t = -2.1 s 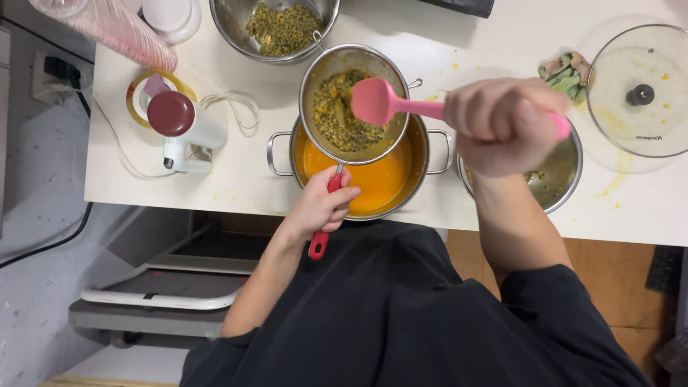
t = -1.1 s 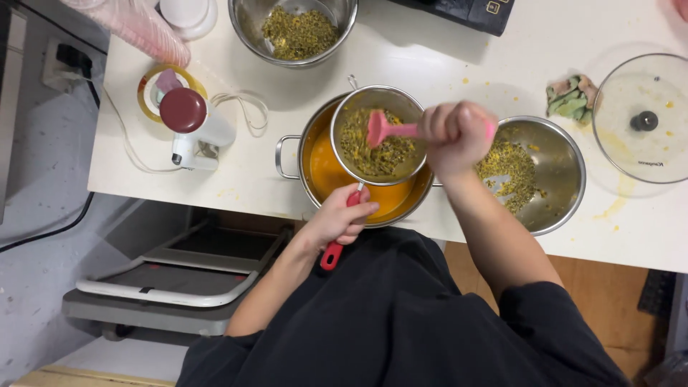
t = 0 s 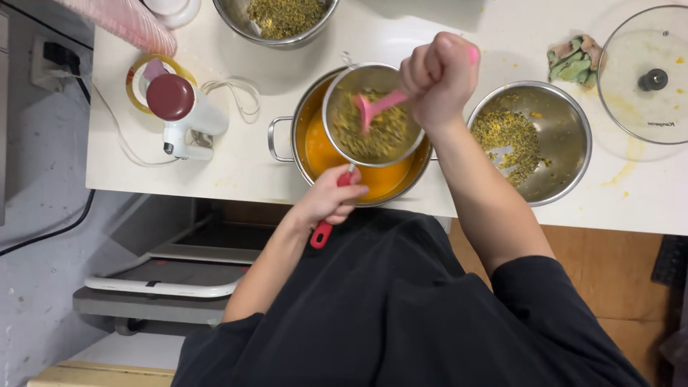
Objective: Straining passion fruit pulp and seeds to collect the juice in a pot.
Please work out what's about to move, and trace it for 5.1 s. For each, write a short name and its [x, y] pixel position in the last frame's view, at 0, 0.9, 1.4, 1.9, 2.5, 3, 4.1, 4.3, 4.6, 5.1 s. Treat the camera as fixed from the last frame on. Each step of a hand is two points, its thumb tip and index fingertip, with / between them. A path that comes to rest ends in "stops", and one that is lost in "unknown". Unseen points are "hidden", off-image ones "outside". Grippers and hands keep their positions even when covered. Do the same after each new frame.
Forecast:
metal mesh strainer with red handle: [373, 115] [364, 114] [371, 114] [365, 115] [357, 110] [344, 107] [340, 93] [341, 98] [343, 101] [339, 94]
pink silicone spatula: [391, 100] [410, 106] [389, 90] [405, 105] [381, 81] [382, 110] [373, 107] [375, 106] [371, 104] [365, 91]
left hand: [364, 190]/[349, 185] [358, 184]/[341, 185] [362, 183]/[347, 184] [358, 184]/[343, 185] [344, 177]/[329, 178] [332, 172]/[317, 173] [320, 156]/[311, 165] [325, 173]/[308, 172] [331, 184]/[311, 173] [329, 190]/[311, 171]
right hand: [449, 37]/[447, 75] [460, 7]/[468, 54] [438, 43]/[441, 78] [427, 39]/[440, 74] [455, 24]/[447, 65] [450, 71]/[444, 104] [459, 73]/[450, 110] [453, 66]/[447, 106] [441, 52]/[440, 93] [428, 22]/[431, 67]

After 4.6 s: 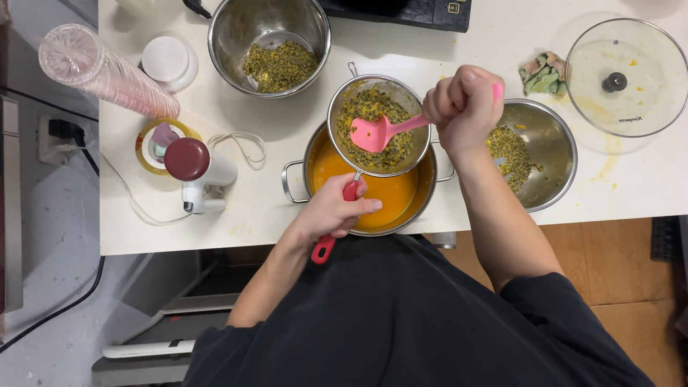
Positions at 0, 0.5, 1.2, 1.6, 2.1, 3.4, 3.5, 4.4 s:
metal mesh strainer with red handle: [378, 126] [375, 121] [370, 118] [383, 134] [391, 149] [369, 130] [371, 137] [392, 152]
pink silicone spatula: [409, 125] [403, 114] [404, 114] [426, 134] [423, 140] [419, 122] [432, 128] [405, 100]
left hand: [377, 202]/[354, 196] [377, 208]/[354, 193] [369, 207]/[348, 194] [379, 211]/[359, 204] [382, 214]/[364, 210] [369, 203]/[350, 201] [370, 204]/[351, 202] [389, 220]/[368, 212]
right hand: [471, 73]/[471, 107] [458, 50]/[461, 86] [478, 59]/[477, 98] [451, 131]/[455, 157] [494, 99]/[485, 131] [496, 96]/[484, 129] [521, 124]/[510, 156] [417, 15]/[425, 46]

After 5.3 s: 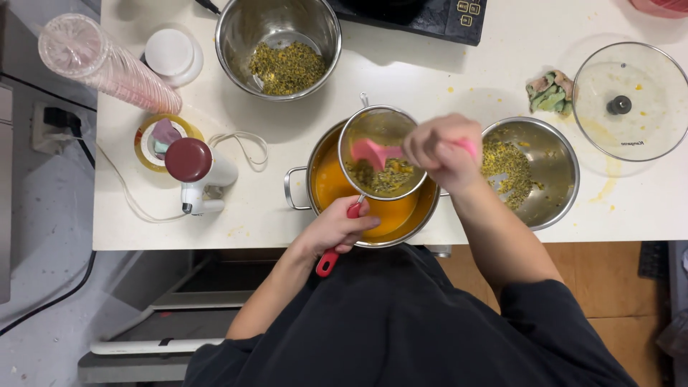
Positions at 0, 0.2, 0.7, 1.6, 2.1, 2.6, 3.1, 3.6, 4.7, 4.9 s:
metal mesh strainer with red handle: [384, 153] [374, 148] [385, 149] [384, 158] [376, 147] [389, 113] [391, 114] [391, 119] stops
pink silicone spatula: [394, 152] [448, 149] [413, 158] [408, 164] [441, 142] [433, 121] [429, 124] [426, 126] stops
left hand: [377, 220]/[357, 216] [371, 216]/[352, 213] [381, 219]/[360, 215] [381, 228]/[360, 220] [367, 216]/[350, 213] [378, 204]/[351, 189] [385, 207]/[357, 192] [384, 209]/[357, 193] stops
right hand: [444, 149]/[451, 162] [530, 138]/[522, 166] [498, 145]/[483, 169] [457, 120]/[458, 149] [545, 113]/[522, 143] [545, 81]/[515, 111] [522, 84]/[499, 116] [514, 87]/[494, 119] [500, 88]/[485, 118] [500, 88]/[486, 118]

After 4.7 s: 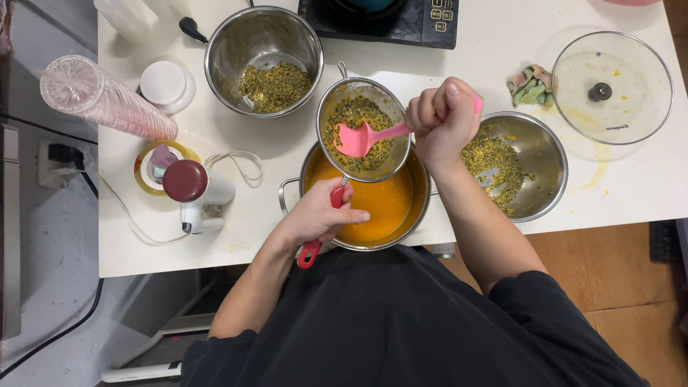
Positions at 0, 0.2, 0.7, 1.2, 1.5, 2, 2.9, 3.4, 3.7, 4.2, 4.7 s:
metal mesh strainer with red handle: [363, 129] [362, 127] [362, 133] [356, 141] [363, 144] [365, 144] [374, 152] [359, 150] [367, 155] stops
pink silicone spatula: [393, 131] [392, 129] [393, 132] [405, 135] [411, 131] [399, 156] [388, 143] [403, 140] [382, 161] [397, 151] [389, 156]
left hand: [366, 216]/[341, 201] [366, 215]/[341, 202] [366, 220]/[341, 206] [364, 218]/[343, 213] [372, 220]/[350, 217] [372, 219]/[350, 216] [379, 231]/[357, 224] [369, 220]/[347, 219] [375, 223]/[352, 222] [368, 219]/[350, 222] [369, 221]/[349, 222]
right hand: [456, 84]/[450, 115] [456, 84]/[450, 114] [458, 84]/[451, 115] [489, 95]/[479, 128] [450, 141]/[462, 161] [478, 139]/[469, 163] [447, 119]/[450, 146] [486, 132]/[482, 159] [437, 170]/[447, 182] [438, 135]/[449, 157] [459, 146]/[456, 167]

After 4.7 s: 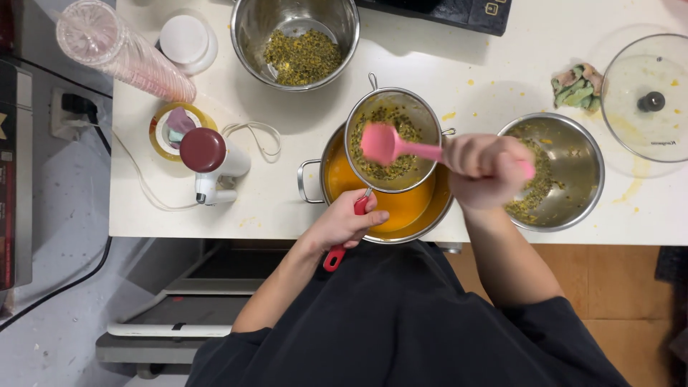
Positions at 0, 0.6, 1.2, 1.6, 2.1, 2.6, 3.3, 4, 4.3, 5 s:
metal mesh strainer with red handle: [392, 140] [384, 141] [394, 142] [374, 132] [386, 143] [388, 137] [393, 136] [389, 124] [390, 115] [392, 115]
pink silicone spatula: [423, 151] [458, 134] [425, 152] [456, 152] [436, 142] [424, 142] [404, 135] [410, 134] [417, 125] [421, 126]
left hand: [385, 212]/[363, 210] [382, 213]/[360, 211] [392, 224]/[369, 215] [376, 217]/[354, 212] [382, 232]/[359, 222] [391, 234]/[364, 222] [397, 238]/[368, 224] [385, 232]/[359, 210] stops
right hand: [506, 152]/[493, 171] [544, 148]/[532, 172] [521, 142]/[501, 165] [593, 162]/[558, 183] [536, 111]/[518, 144] [514, 127]/[502, 155] [452, 161]/[462, 176] [488, 103]/[494, 131] [497, 86]/[502, 119] [505, 89]/[504, 128]

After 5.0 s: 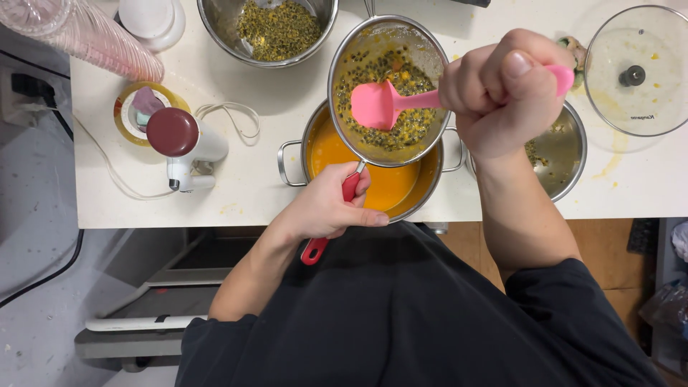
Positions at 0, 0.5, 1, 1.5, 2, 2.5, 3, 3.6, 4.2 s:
metal mesh strainer with red handle: [389, 90] [390, 91] [389, 92] [389, 95] [390, 97] [393, 111] [394, 114] [401, 80] [402, 84]
pink silicone spatula: [424, 100] [422, 99] [421, 100] [422, 100] [435, 101] [489, 124] [469, 123] [449, 86] [442, 76]
left hand: [384, 222]/[356, 193] [388, 220]/[356, 192] [389, 219]/[357, 193] [389, 221]/[358, 194] [387, 221]/[357, 198] [395, 209]/[369, 201] [394, 211]/[368, 201] [393, 205]/[365, 186] [387, 217]/[362, 195]
right hand: [521, 55]/[514, 101] [513, 56]/[506, 101] [513, 52]/[505, 99] [514, 53]/[506, 100] [547, 52]/[529, 95] [627, 156]/[592, 179] [628, 114]/[581, 146] outside/[579, 47] outside/[537, 35]

